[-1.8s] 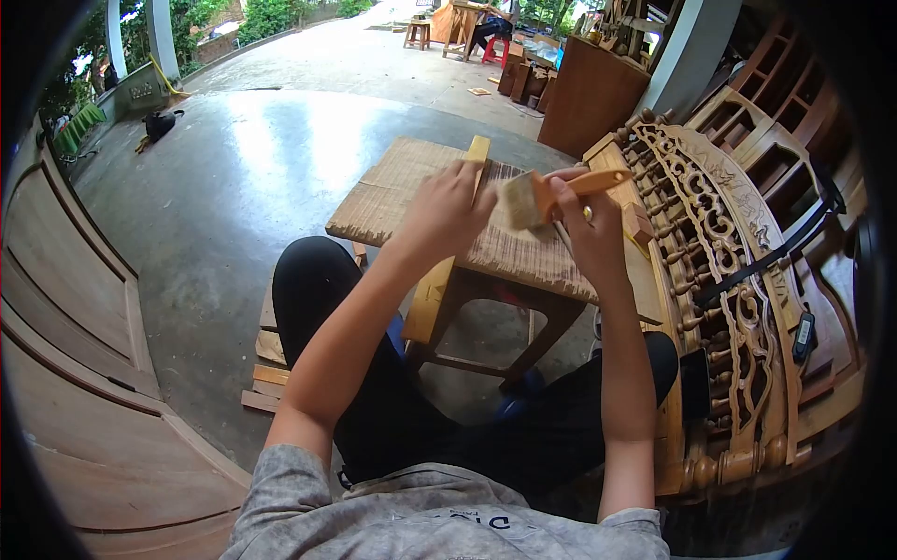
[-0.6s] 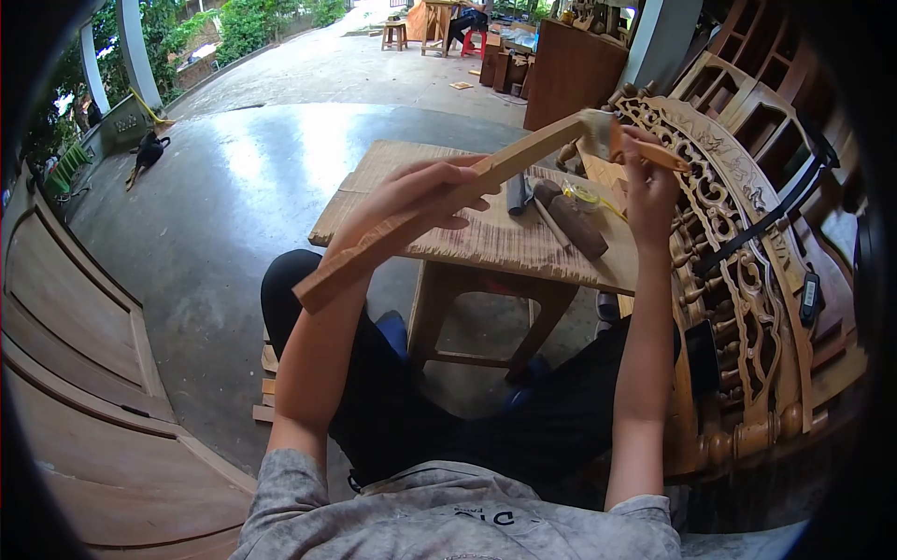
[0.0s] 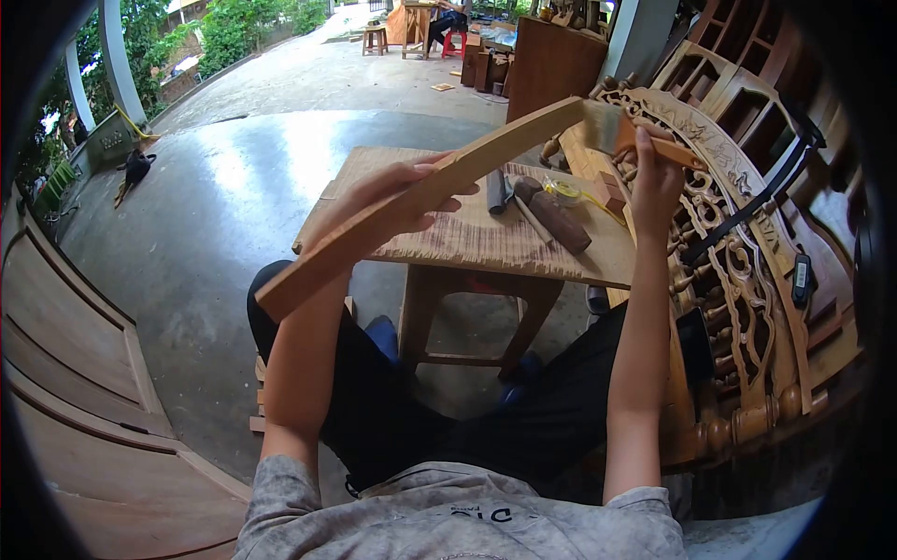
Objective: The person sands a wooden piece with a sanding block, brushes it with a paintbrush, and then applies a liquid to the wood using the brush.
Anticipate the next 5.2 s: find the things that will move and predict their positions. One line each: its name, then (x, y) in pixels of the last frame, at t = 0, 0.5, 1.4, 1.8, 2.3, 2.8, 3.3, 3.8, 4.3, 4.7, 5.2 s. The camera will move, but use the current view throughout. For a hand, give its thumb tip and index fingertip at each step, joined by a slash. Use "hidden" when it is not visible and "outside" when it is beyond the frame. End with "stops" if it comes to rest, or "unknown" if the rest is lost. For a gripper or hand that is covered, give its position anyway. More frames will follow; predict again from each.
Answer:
long yellowish wooden strip: (418, 197) (439, 214) (454, 192) (499, 220) (480, 211) (466, 196) (468, 212) (464, 226) (458, 219) (461, 218) (452, 220)
paintbrush with orange handle: (632, 136) (578, 192) (533, 201) (637, 163) (565, 179) (588, 162) (639, 160) (602, 165) (560, 189) (600, 165) (567, 198)
left hand: (422, 171)/(455, 163) (463, 199)/(457, 170) (462, 207)/(451, 150) (498, 244)/(503, 182) (484, 231)/(487, 179) (470, 169)/(470, 145) (479, 182)/(504, 197) (479, 192)/(498, 224) (473, 184)/(494, 215) (476, 175)/(503, 205) (469, 187)/(486, 200)
right hand: (642, 135)/(633, 127) (604, 196)/(591, 182) (549, 218)/(535, 200) (640, 178)/(635, 157) (583, 192)/(569, 179) (609, 195)/(598, 171) (643, 175)/(640, 157) (627, 177)/(614, 161) (592, 197)/(574, 184) (623, 183)/(609, 170) (601, 196)/(585, 188)

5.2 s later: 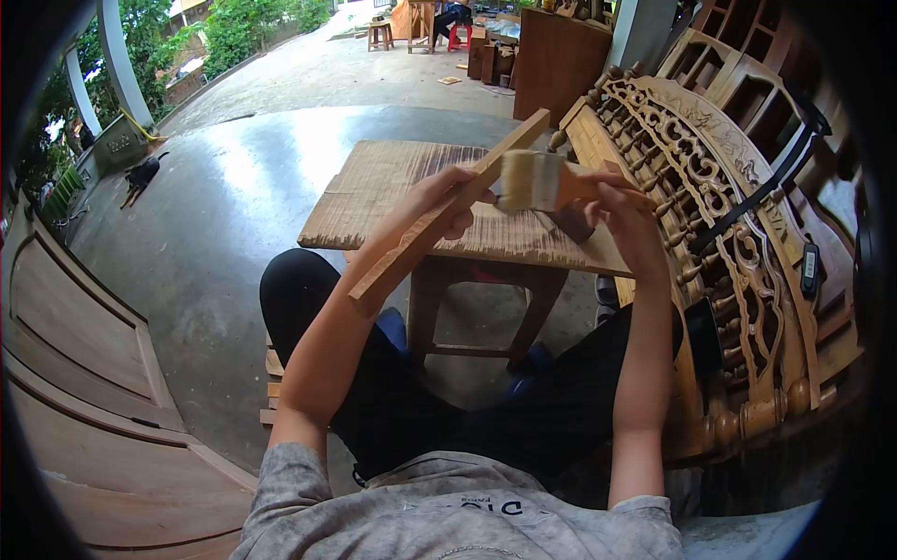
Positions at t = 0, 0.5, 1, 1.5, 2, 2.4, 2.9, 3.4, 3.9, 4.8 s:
long yellowish wooden strip: (451, 209) (453, 206) (464, 211) (466, 211) (465, 211) (456, 214) (473, 211) (466, 208) stops
paintbrush with orange handle: (566, 185) (595, 164) (586, 157) (555, 184) (554, 175) (523, 197) (563, 165) (551, 185) (585, 155) (573, 184)
left hand: (466, 176)/(485, 189) (469, 173)/(488, 190) (485, 188)/(490, 166) (493, 203)/(486, 158) (493, 206)/(481, 165) (481, 208)/(468, 165) (489, 218)/(489, 172) stops
right hand: (600, 181)/(584, 175) (603, 172)/(594, 161) (615, 175)/(601, 162) (584, 189)/(570, 183) (572, 189)/(561, 174) (552, 206)/(537, 199) (584, 187)/(569, 168) (582, 196)/(563, 185) (604, 167)/(588, 153) (613, 169)/(590, 162)

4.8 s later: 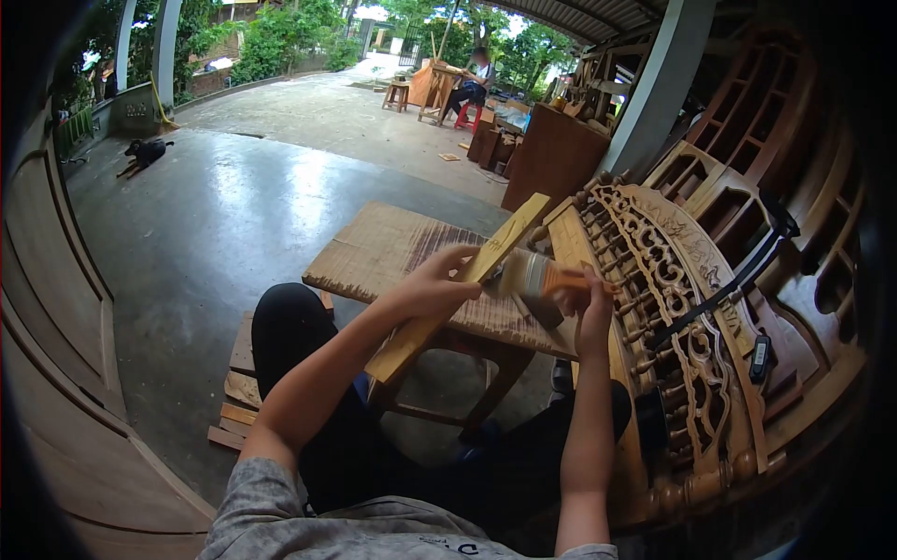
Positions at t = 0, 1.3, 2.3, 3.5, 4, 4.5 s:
paintbrush with orange handle: (552, 279) (597, 249) (585, 249) (556, 269) (559, 255) (508, 270)
left hand: (480, 291)/(483, 255) (482, 302)/(486, 261) (481, 293)/(482, 256) (480, 289)/(476, 254) (478, 291)/(478, 254) (468, 263)/(459, 239)
right hand: (588, 270)/(570, 262) (624, 265)/(602, 261) (608, 265)/(589, 255) (602, 273)/(579, 266) (597, 268)/(575, 260) (537, 289)/(526, 272)

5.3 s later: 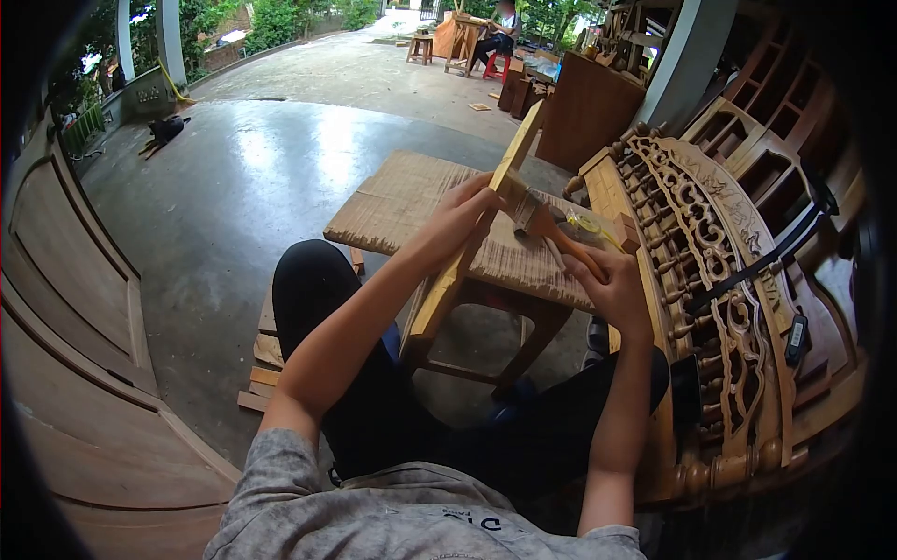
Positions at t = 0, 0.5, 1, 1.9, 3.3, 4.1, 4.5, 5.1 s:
long yellowish wooden strip: (479, 224) (478, 223) (498, 227) (503, 235) (474, 218) (485, 219) (510, 235) (474, 211)
paintbrush with orange handle: (542, 223) (549, 227) (592, 216) (632, 207) (556, 222) (569, 212) (620, 205) (557, 220)
left hand: (499, 200)/(506, 176) (497, 198)/(504, 176) (511, 226)/(528, 196) (518, 236)/(540, 207) (490, 192)/(490, 210) (497, 206)/(513, 206) (521, 232)/(540, 202) (484, 181)/(491, 198)
right hand: (569, 264)/(569, 239) (578, 245)/(580, 238) (608, 231)/(616, 236) (643, 222)/(646, 230) (578, 240)/(578, 242) (591, 235)/(596, 231) (628, 226)/(632, 231) (573, 240)/(569, 243)

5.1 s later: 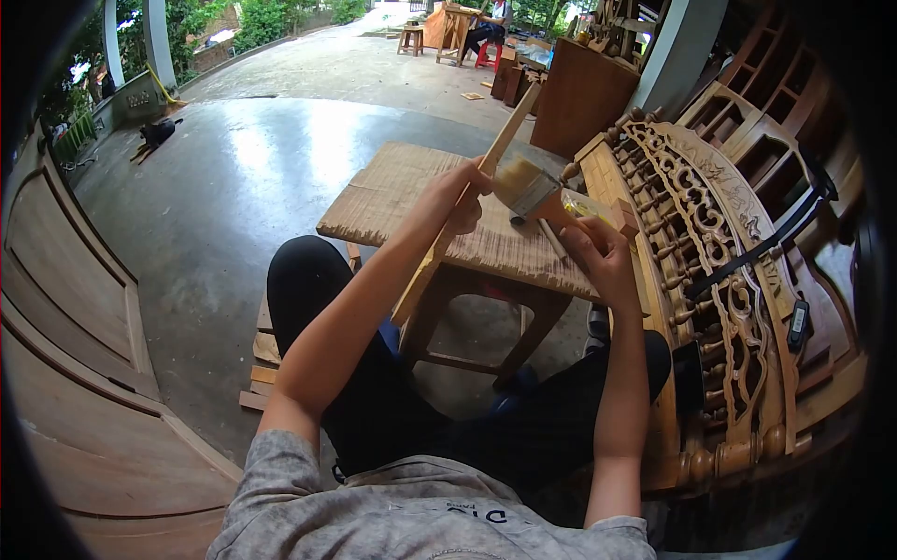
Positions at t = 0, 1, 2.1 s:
long yellowish wooden strip: (468, 200) (506, 236) (521, 232)
paintbrush with orange handle: (554, 207) (624, 192) (679, 192)
left hand: (478, 169)/(485, 186) (519, 243)/(525, 205) (522, 252)/(534, 217)
right hand: (571, 227)/(567, 230) (634, 212)/(643, 217) (673, 214)/(669, 216)

